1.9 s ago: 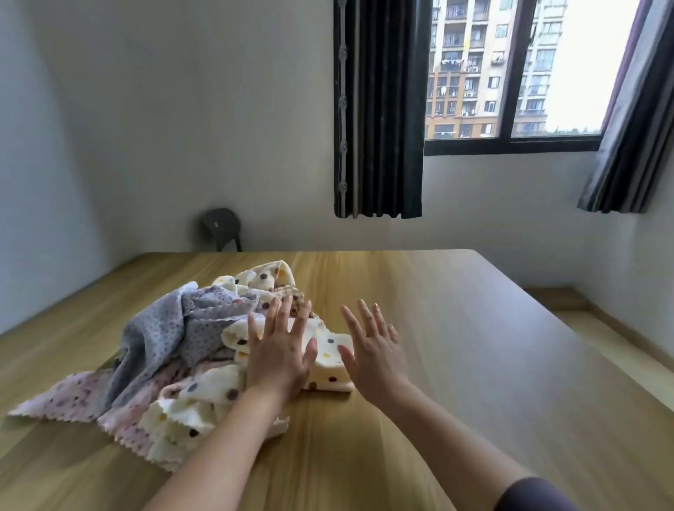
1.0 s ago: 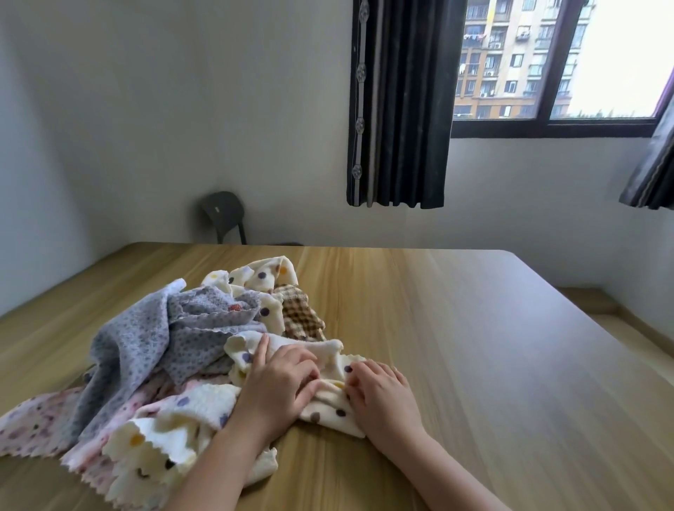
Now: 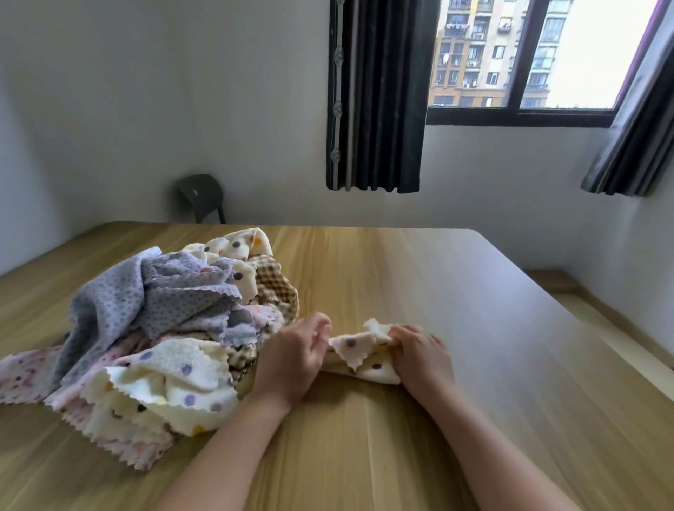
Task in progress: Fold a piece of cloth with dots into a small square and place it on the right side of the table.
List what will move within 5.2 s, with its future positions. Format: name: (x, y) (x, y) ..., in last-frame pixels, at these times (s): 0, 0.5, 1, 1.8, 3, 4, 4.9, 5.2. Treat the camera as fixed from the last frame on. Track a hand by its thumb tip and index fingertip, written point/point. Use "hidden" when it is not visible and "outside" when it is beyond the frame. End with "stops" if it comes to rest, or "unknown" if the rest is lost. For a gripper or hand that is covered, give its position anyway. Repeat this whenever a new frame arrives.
cream polka-dot cloth: (358, 354) (365, 357) (353, 363) (369, 318) (369, 340) (369, 360) (368, 350) (367, 350)
left hand: (329, 327)/(331, 328) (342, 346)/(343, 305) (319, 326)/(313, 350) (321, 309)/(332, 298) (325, 340)/(325, 348) (301, 322)/(290, 354) (311, 309)/(301, 327) (312, 314)/(298, 309)
right hand: (397, 338)/(383, 333) (385, 358)/(377, 327) (390, 339)/(405, 320) (415, 307)/(404, 299) (431, 360)/(427, 362) (439, 338)/(445, 358) (429, 320)/(430, 325) (428, 318)/(436, 320)

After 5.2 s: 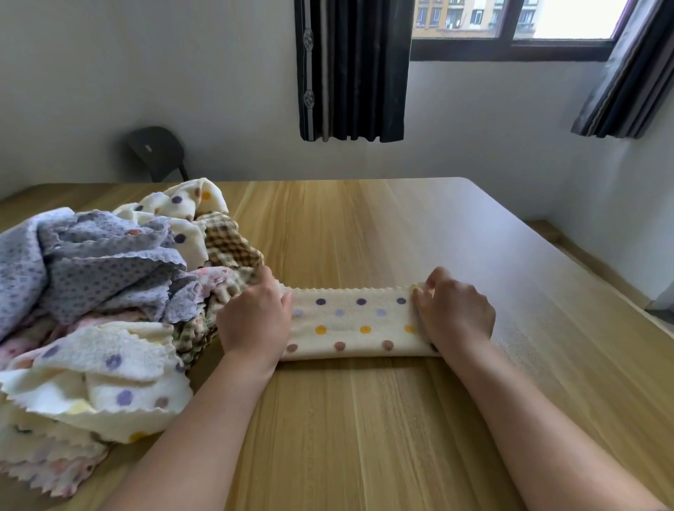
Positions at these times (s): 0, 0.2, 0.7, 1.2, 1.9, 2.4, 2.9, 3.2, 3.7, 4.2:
cream polka-dot cloth: (353, 322) (357, 323) (358, 322) (353, 347) (341, 329) (335, 333) (330, 309) (328, 300) (332, 298) (336, 299)
left hand: (284, 283)/(266, 278) (313, 294)/(303, 265) (341, 320)/(327, 280) (322, 292)/(320, 303) (292, 294)/(274, 264) (275, 304)/(267, 279) (327, 348)/(326, 297) (324, 332)/(314, 336) (339, 354)/(323, 330) (319, 318)/(321, 317)
right hand: (424, 279)/(432, 281) (419, 277)/(429, 264) (385, 299)/(404, 271) (402, 291)/(394, 289) (378, 300)/(366, 283) (367, 308)/(356, 285) (396, 323)/(355, 305) (377, 337)/(344, 306) (355, 335)/(334, 320) (364, 313)/(358, 319)

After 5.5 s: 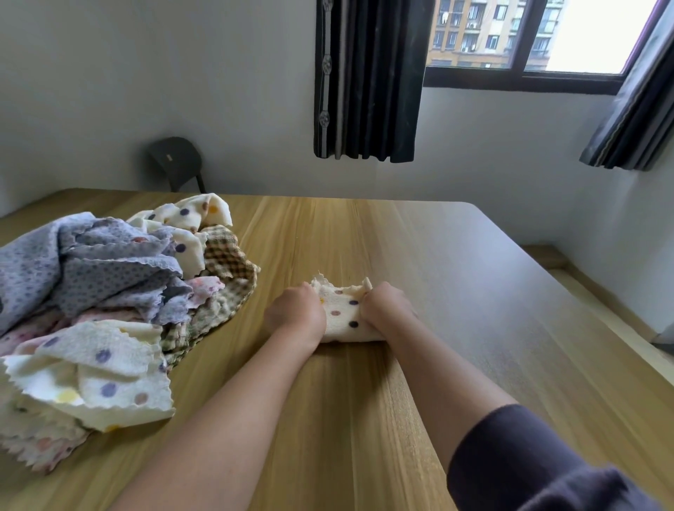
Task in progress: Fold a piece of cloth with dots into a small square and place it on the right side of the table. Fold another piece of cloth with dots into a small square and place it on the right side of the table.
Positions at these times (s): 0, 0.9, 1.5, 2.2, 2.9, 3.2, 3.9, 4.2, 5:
cream polka-dot cloth: (343, 313) (340, 313) (348, 305) (364, 299) (445, 228) (455, 215) stops
left hand: (301, 294)/(299, 292) (331, 316)/(324, 284) (331, 311)/(326, 282) (327, 309)/(321, 278) (395, 249)/(381, 233) (396, 250)/(384, 231) (396, 250)/(383, 234) (372, 267)/(372, 263) (176, 294)/(182, 291)
right hand: (371, 313)/(377, 305) (350, 310)/(335, 306) (351, 309)/(340, 296) (351, 305)/(345, 289) (432, 232)/(434, 223) (444, 220)/(444, 214) (435, 217)/(432, 206) (409, 252)/(403, 244) (242, 352)/(235, 341)

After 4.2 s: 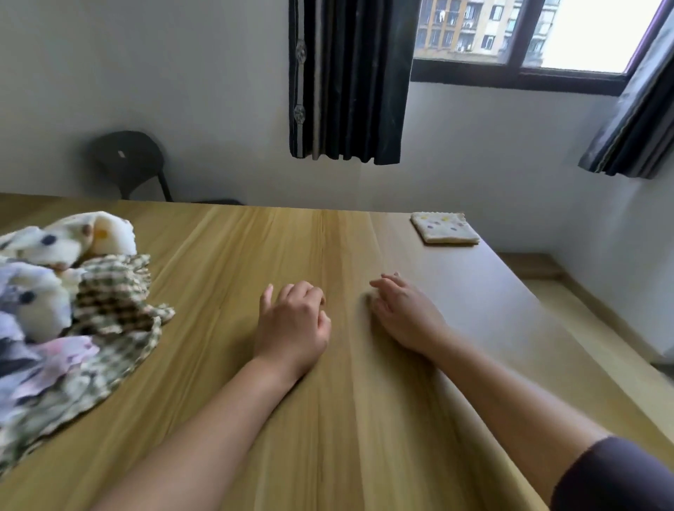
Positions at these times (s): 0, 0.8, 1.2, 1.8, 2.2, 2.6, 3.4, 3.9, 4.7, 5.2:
cream polka-dot cloth: outside outside outside outside (76, 495) (188, 459) (226, 495) (249, 473) (232, 474) (226, 484)
left hand: (321, 315)/(323, 309) outside outside outside outside (150, 438)/(153, 440) (148, 455)/(140, 457) (198, 493)/(201, 417) (201, 486)/(215, 406) outside/(215, 410)
right hand: (374, 293)/(368, 279) (59, 501)/(65, 468) outside outside (229, 472)/(221, 468) (328, 414)/(313, 413) (316, 423)/(298, 399) (312, 428)/(316, 401) (312, 385)/(301, 356) (318, 402)/(310, 365)

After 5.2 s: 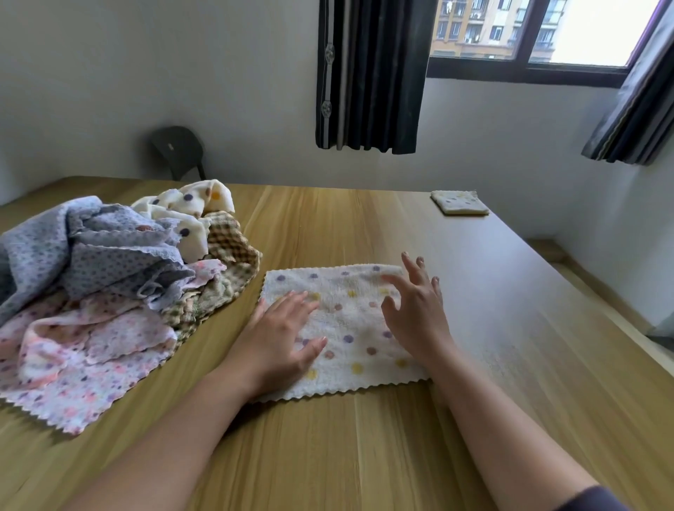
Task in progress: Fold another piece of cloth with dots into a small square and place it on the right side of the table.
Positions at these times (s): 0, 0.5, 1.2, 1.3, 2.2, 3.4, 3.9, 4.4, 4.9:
cream polka-dot cloth: (340, 329) (334, 323) (335, 296) (337, 299) (335, 325) (329, 318) (331, 314) (337, 315) (337, 313)
left hand: (330, 337)/(324, 295) (328, 363)/(315, 350) (281, 326)/(308, 295) (279, 318)/(300, 293) (263, 294)/(267, 296) (254, 291)/(256, 297) (266, 280)/(252, 268) (333, 320)/(331, 285) (328, 316)/(316, 282)
right hand: (386, 295)/(377, 274) (367, 319)/(365, 306) (394, 319)/(376, 300) (395, 312)/(386, 295) (403, 298)/(397, 310) (395, 276)/(398, 287) (400, 274)/(405, 284) (347, 308)/(348, 281) (372, 295)/(370, 287)

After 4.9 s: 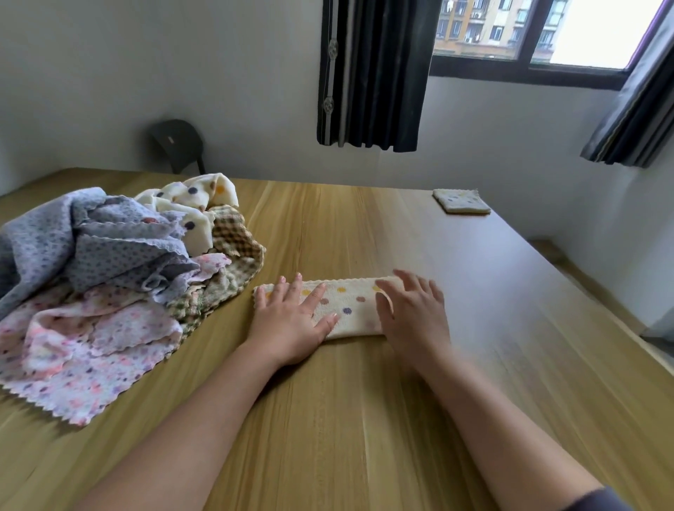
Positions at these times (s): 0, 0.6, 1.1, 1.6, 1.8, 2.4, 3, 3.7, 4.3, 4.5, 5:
cream polka-dot cloth: (342, 308) (349, 309) (349, 298) (349, 288) (350, 288) (342, 293) (343, 285) (344, 278) (345, 277) (347, 277) (350, 278)
left hand: (334, 311)/(321, 277) (332, 320)/(322, 310) (338, 339)/(328, 324) (339, 326)/(325, 306) (327, 343)/(329, 286) (320, 328)/(313, 318) (317, 276)/(307, 298) (312, 253)/(304, 265) (307, 260)/(306, 258) (314, 256)/(307, 244) (349, 279)/(341, 254)
right hand: (379, 291)/(375, 283) (383, 297)/(373, 303) (391, 302)/(368, 279) (365, 317)/(344, 298) (374, 316)/(349, 298) (363, 323)/(347, 306) (371, 286)/(364, 297) (379, 267)/(378, 271) (378, 278)/(383, 268) (378, 286)/(382, 273) (380, 257)/(389, 263)

